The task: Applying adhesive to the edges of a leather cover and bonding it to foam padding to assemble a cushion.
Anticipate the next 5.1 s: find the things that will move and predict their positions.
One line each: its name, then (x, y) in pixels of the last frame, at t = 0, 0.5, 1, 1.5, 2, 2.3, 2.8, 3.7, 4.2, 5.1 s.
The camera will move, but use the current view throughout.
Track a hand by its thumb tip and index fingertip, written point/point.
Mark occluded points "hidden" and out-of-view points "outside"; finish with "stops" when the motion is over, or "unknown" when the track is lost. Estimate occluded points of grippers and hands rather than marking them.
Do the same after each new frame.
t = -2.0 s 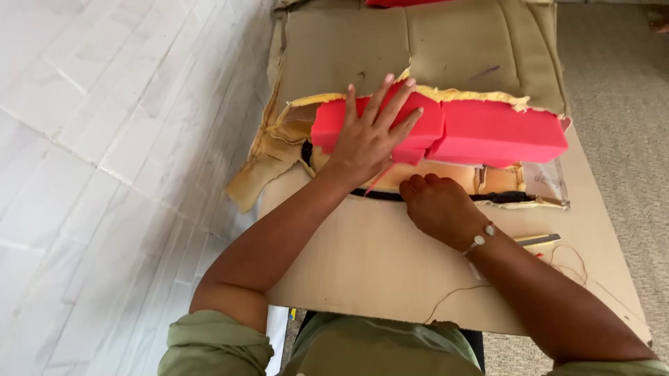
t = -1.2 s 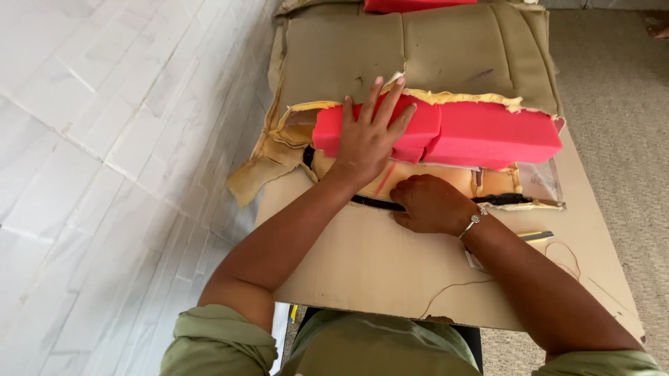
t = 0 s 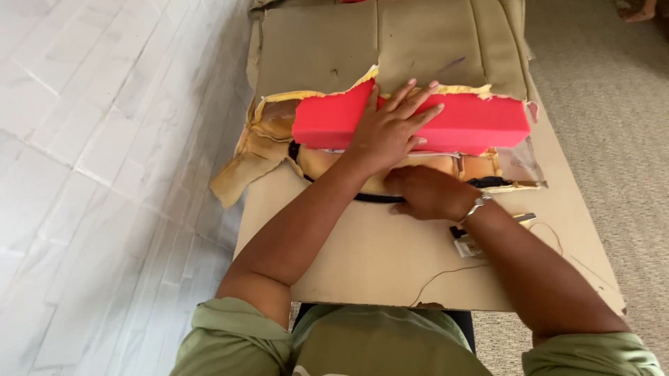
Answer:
beige leather cushion cover: (385, 65) (387, 62) (387, 63) (393, 71) (391, 80) stops
red foam padding: (418, 123) (423, 120) (424, 125) (441, 132) (359, 132) (428, 146) (395, 143) hidden hidden hidden
left hand: (420, 140)/(441, 109) (414, 116)/(425, 93) (416, 147)/(434, 103) (370, 84)/(369, 87) (345, 104)/(346, 102) (352, 122)/(360, 113) (381, 140)/(384, 136) (401, 152)/(411, 136) (402, 140)/(424, 101) (400, 136)/(425, 106)
right hand: (397, 211)/(392, 194) (405, 173)/(397, 171) (396, 189)/(392, 193) (376, 137)/(361, 116) (397, 138)/(367, 112) (379, 165)/(364, 144) (429, 134)/(412, 105) (419, 149)/(414, 124) (442, 140)/(427, 115) (425, 145)/(422, 142)

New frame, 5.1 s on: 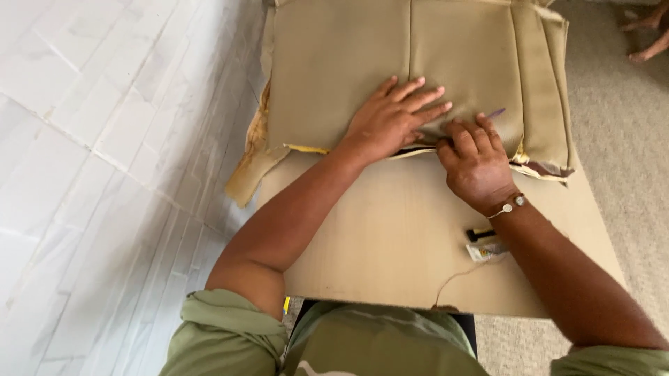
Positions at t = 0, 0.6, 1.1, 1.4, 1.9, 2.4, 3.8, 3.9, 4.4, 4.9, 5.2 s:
left hand: (419, 136)/(448, 107) (424, 145)/(446, 118) (423, 141)/(446, 115) (423, 141)/(446, 115) (431, 146)/(446, 130) (429, 137)/(449, 127) (429, 155)/(457, 129) (428, 156)/(454, 133) (420, 165)/(440, 140) (425, 161)/(433, 143) (434, 147)/(425, 142)
right hand: (446, 146)/(443, 143) (488, 143)/(489, 119) (486, 141)/(501, 122) (478, 165)/(483, 148) (488, 139)/(492, 144) (508, 153)/(512, 105) (477, 143)/(483, 124) (478, 143)/(486, 115) (468, 166)/(478, 106) (473, 142)/(477, 112) (473, 140)/(488, 133)

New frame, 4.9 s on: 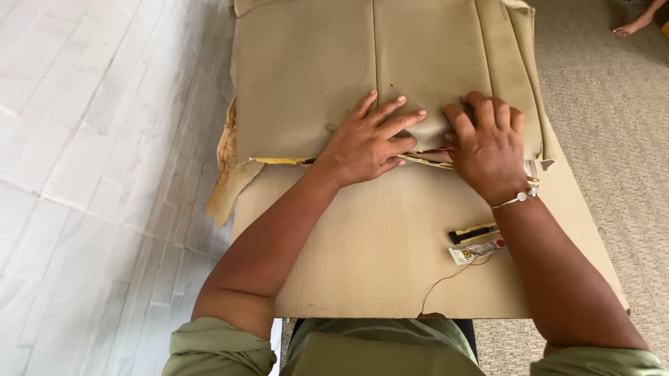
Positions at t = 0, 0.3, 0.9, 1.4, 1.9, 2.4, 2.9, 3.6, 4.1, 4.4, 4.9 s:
left hand: (403, 163)/(408, 145) (410, 149)/(400, 144) (408, 147)/(402, 138) (427, 133)/(417, 134) (427, 131)/(418, 134) (430, 151)/(421, 131) (358, 139)/(370, 108) (360, 139)/(361, 120) (359, 135)/(372, 125) (361, 138)/(371, 132) (365, 140)/(375, 105)
right hand: (450, 139)/(449, 109) (450, 137)/(463, 129) (444, 148)/(454, 142) (445, 140)/(455, 138) (472, 136)/(480, 108) (430, 140)/(440, 126) (417, 140)/(413, 142) (395, 130)/(403, 138) (394, 139)/(389, 143) (388, 130)/(393, 135) (375, 137)/(379, 128)

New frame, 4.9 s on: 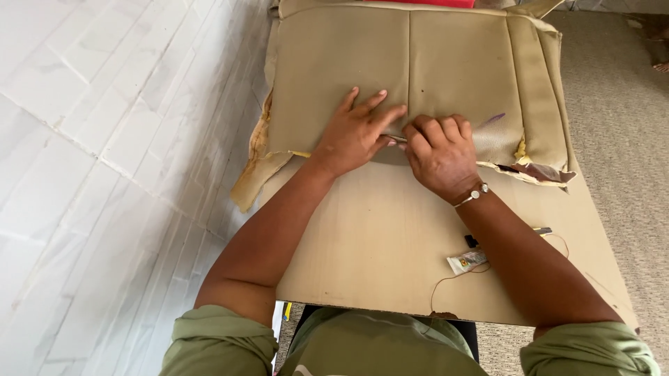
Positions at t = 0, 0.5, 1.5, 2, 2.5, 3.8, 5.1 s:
left hand: (390, 143)/(404, 109) (351, 141)/(356, 124) (329, 151)/(326, 148) (332, 138)/(326, 132) (354, 144)/(349, 144) (411, 143)/(428, 99) (418, 143)/(438, 142)
right hand: (403, 139)/(407, 131) (407, 131)/(410, 140) (408, 131)/(410, 136) (408, 129)/(411, 138) (408, 129)/(410, 137) (420, 129)/(420, 130) (461, 137)/(462, 141)

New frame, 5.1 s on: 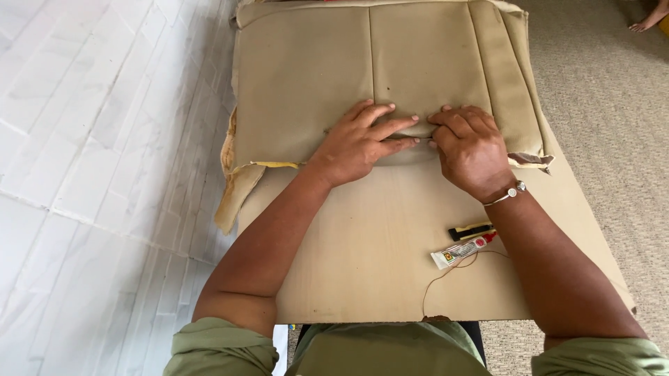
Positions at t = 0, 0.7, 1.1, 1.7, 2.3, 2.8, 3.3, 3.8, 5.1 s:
left hand: (392, 144)/(411, 141) (391, 142)/(411, 140) (391, 141)/(411, 139) (375, 129)/(416, 138) (422, 164)/(426, 136) (433, 143)/(439, 133) (433, 138)/(442, 125) (405, 169)/(423, 118) (381, 153)/(369, 144)
right hand: (434, 134)/(437, 138) (458, 142)/(463, 114) (459, 136)/(458, 132) (456, 131)/(459, 138) (452, 132)/(455, 133) (451, 137)/(455, 134) (445, 147)/(451, 116) (450, 133)/(449, 125) (451, 135)/(451, 121)

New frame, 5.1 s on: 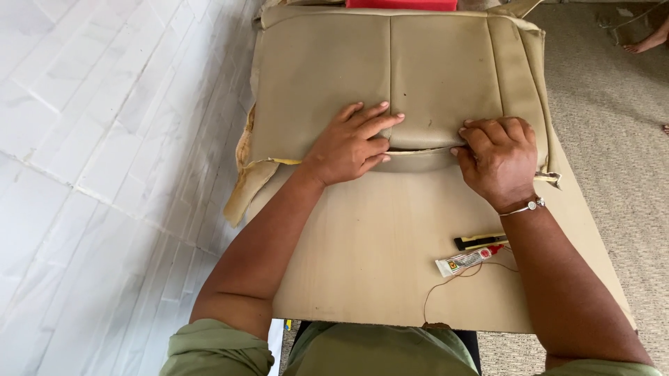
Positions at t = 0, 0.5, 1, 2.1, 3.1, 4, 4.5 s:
left hand: (392, 159)/(380, 149) (395, 150)/(383, 143) (396, 153)/(382, 146) (396, 152)/(384, 144) (393, 150)/(405, 125) (393, 150)/(404, 108) (391, 144)/(403, 115)
right hand: (462, 146)/(462, 133) (462, 145)/(463, 132) (461, 148)/(464, 130) (458, 148)/(464, 127) (460, 143)/(462, 135) (419, 153)/(431, 115) (420, 148)/(426, 117)

